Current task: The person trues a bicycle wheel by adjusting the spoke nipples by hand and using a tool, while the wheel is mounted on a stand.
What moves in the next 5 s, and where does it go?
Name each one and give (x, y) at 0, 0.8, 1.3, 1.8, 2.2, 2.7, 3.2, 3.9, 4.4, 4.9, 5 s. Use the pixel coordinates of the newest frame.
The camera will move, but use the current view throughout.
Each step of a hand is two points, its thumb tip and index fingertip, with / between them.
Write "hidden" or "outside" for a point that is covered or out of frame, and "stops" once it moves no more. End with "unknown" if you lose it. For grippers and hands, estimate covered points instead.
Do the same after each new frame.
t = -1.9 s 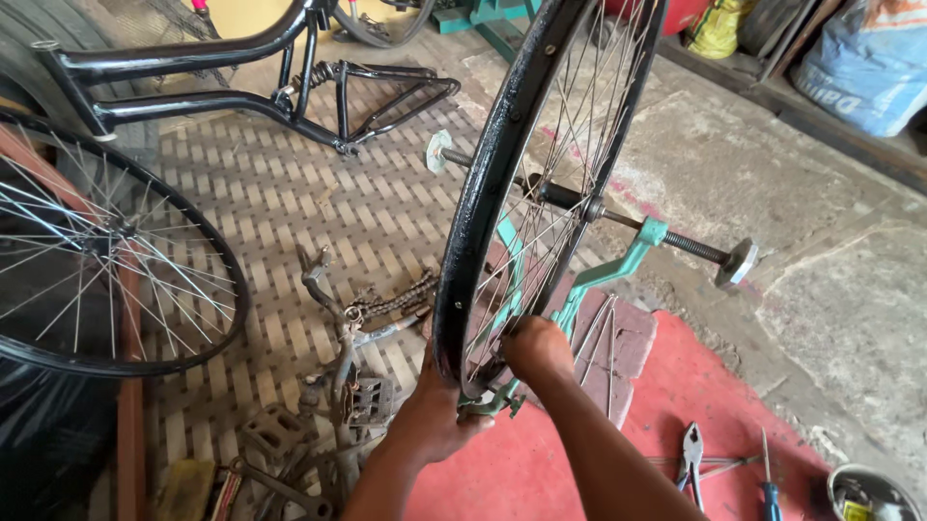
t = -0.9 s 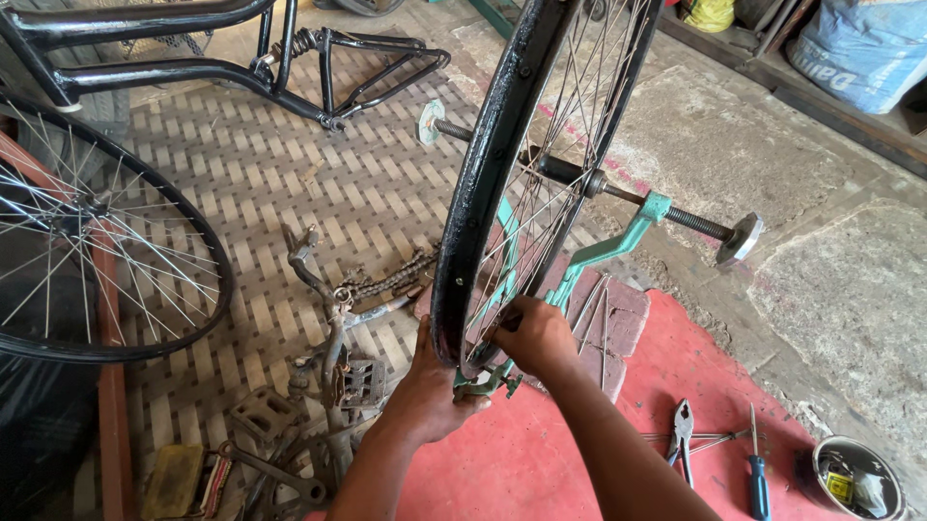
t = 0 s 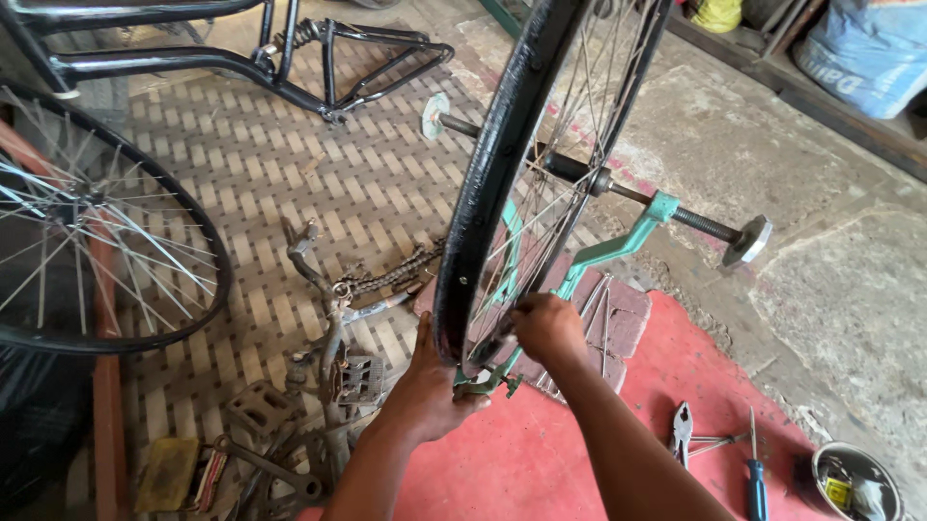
small metal spoke wrench: (504, 327) (516, 339) (516, 346) (514, 338) (502, 327) (498, 327) (494, 324) (490, 320) (494, 320) (506, 336) (510, 328)
left hand: (487, 407)/(468, 323) (486, 406)/(453, 311) (489, 405)/(457, 313) (488, 406)/(459, 315) (489, 405)/(457, 314) (488, 405)/(463, 318) (487, 405)/(459, 316) (488, 405)/(455, 318) (489, 392)/(461, 312) (482, 372)/(446, 324) (482, 371)/(458, 343)
right hand: (513, 316)/(518, 306) (526, 352)/(514, 326) (523, 342)/(521, 332) (524, 335)/(518, 323) (515, 326)/(510, 314) (499, 324)/(504, 322) (499, 336)/(506, 323) (504, 325)/(489, 316) (497, 324)/(498, 314) (495, 344)/(508, 334) (503, 343)/(515, 323)

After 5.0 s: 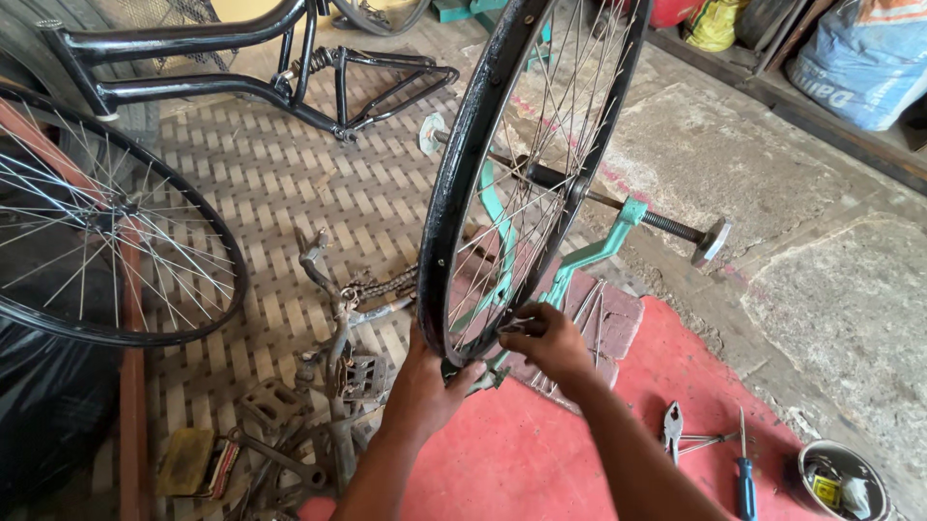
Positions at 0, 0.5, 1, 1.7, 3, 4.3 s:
small metal spoke wrench: (510, 327) (478, 347) (473, 339) (475, 333) (476, 333) (494, 337)
left hand: (482, 366)/(460, 340) (479, 365)/(448, 331) (481, 362)/(440, 313) (481, 362)/(431, 309) (473, 358)/(453, 324) (479, 371)/(455, 345)
right hand: (503, 341)/(515, 323) (483, 349)/(495, 311) (477, 331)/(485, 326) (485, 336)/(482, 328) (481, 339)/(478, 320) (507, 337)/(502, 325)

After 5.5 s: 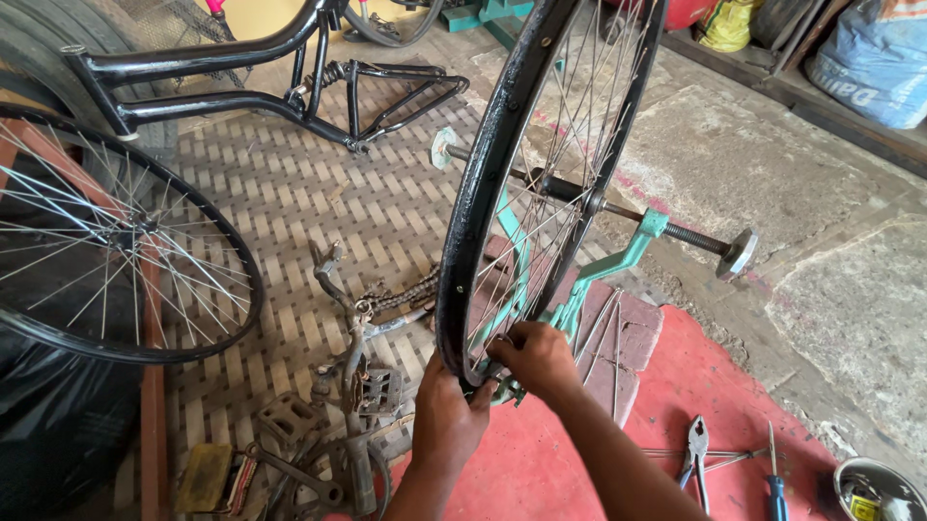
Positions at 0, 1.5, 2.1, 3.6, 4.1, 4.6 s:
small metal spoke wrench: (498, 346) (487, 353) (482, 349) (480, 350) (473, 347) (495, 345)
left hand: (492, 384)/(473, 355) (495, 381)/(467, 351) (497, 376)/(474, 347) (482, 367)/(463, 326) (482, 362)/(469, 334) (489, 374)/(478, 354)
right hand: (494, 346)/(509, 352) (497, 346)/(495, 340) (486, 353)/(496, 346) (497, 345)/(500, 320) (466, 329)/(505, 349) (496, 345)/(484, 342)

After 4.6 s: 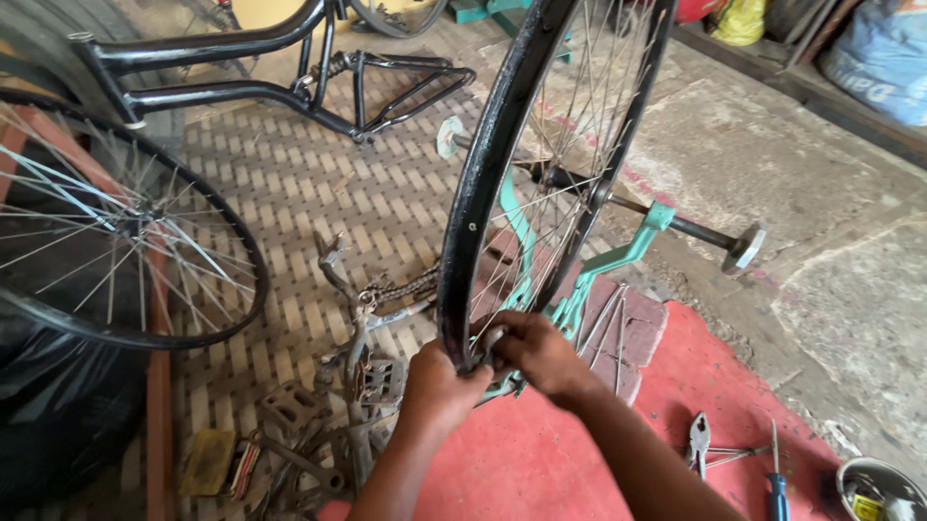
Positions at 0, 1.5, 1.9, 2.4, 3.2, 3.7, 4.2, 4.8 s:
black spoked bicycle wheel: (550, 177) (543, 178) (539, 179) (541, 178) (568, 188) (626, 208) (595, 204) (660, 202)
small metal spoke wrench: (492, 340) (476, 345) (479, 340) (478, 346) (529, 350) (660, 368) (794, 177) hidden
left hand: (487, 369)/(476, 349) (481, 383)/(469, 352) (486, 381)/(471, 357) (483, 385)/(460, 385) (536, 395)/(516, 390) (636, 445)/(614, 433) (576, 430)/(528, 392) (634, 432)/(550, 377)
right hand: (493, 340)/(482, 337) (475, 344)/(496, 349) (466, 343)/(498, 339) (486, 347)/(477, 340) (532, 344)/(528, 341) (669, 347)/(671, 358) (758, 209)/(777, 172) (810, 233)/(787, 224)

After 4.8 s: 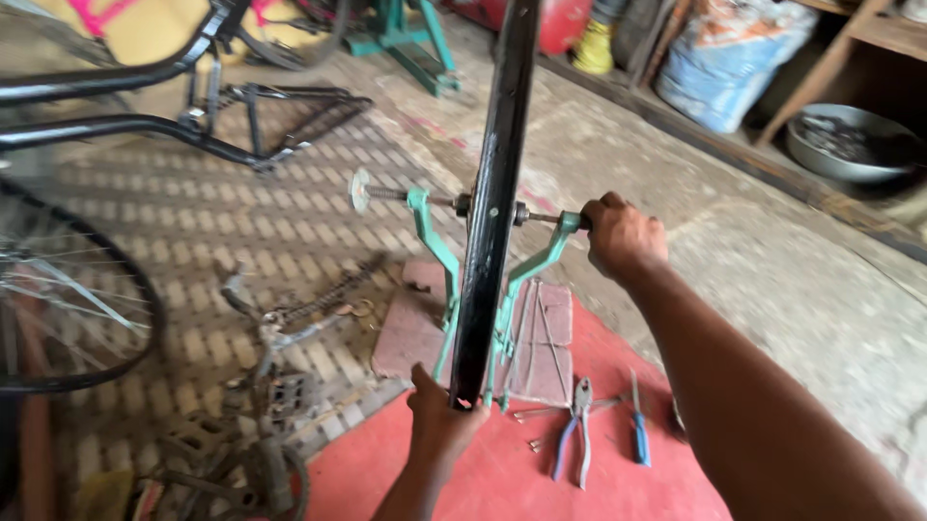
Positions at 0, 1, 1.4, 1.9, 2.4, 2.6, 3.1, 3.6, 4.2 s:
black spoked bicycle wheel: (495, 210) (641, 219) (647, 237) (675, 232) (675, 250) (665, 248) (672, 248) stops
small metal spoke wrench: hidden hidden hidden (798, 282) (790, 342) (795, 350) (754, 322) (755, 311) (760, 315)
left hand: (485, 408)/(418, 371) (592, 400)/(527, 352) (625, 418)/(584, 385) (654, 375)/(625, 377) (628, 432)/(611, 374) (623, 426)/(600, 375) (649, 391)/(623, 367) (655, 380)/(630, 369) (653, 361)/(628, 358)
right hand: (600, 229)/(587, 223) (769, 201)/(786, 165) (764, 257)/(782, 215) (764, 293)/(790, 253) (757, 354)/(775, 317) (758, 362)/(776, 324) (720, 333)/(733, 295) (721, 318)/(737, 283) (728, 324)/(743, 288)

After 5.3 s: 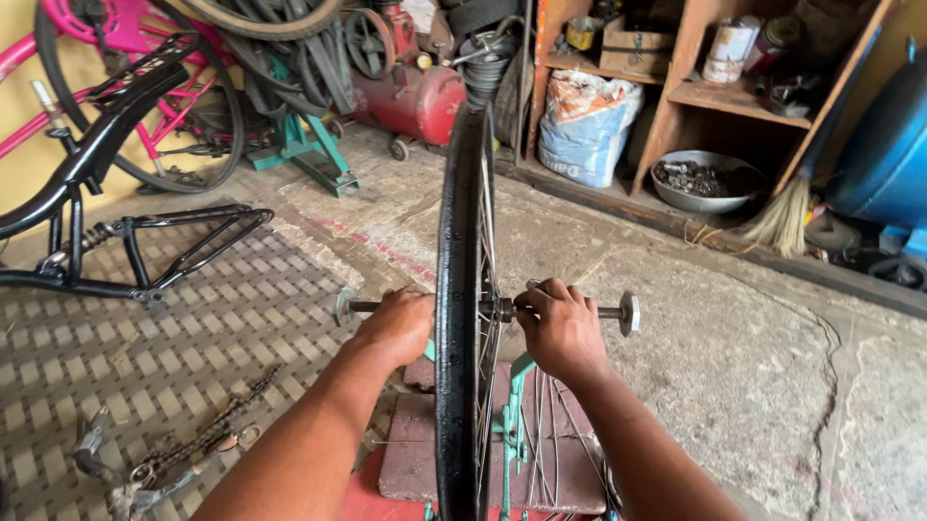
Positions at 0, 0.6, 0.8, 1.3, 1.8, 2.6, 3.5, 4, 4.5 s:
black spoked bicycle wheel: (466, 308) (466, 308) (466, 308) (466, 308) (452, 336) (460, 334) (462, 331) stops
small metal spoke wrench: (532, 287) (530, 284) (526, 285) hidden hidden hidden hidden outside (481, 514)
left hand: (407, 327)/(424, 323) (417, 312)/(434, 302) (428, 306)/(438, 301) (445, 387)/(442, 374) (444, 385)/(430, 374) (426, 512)/(433, 467) (420, 515)/(432, 473) (421, 520)/(432, 477) outside/(433, 477)
right hand: (520, 312)/(520, 305) (522, 314)/(522, 298) (518, 309)/(519, 297) (533, 301)/(539, 270) (519, 456)/(528, 415) (508, 487)/(505, 455) (463, 475)/(476, 461) outside/(485, 520) outside/(470, 502)

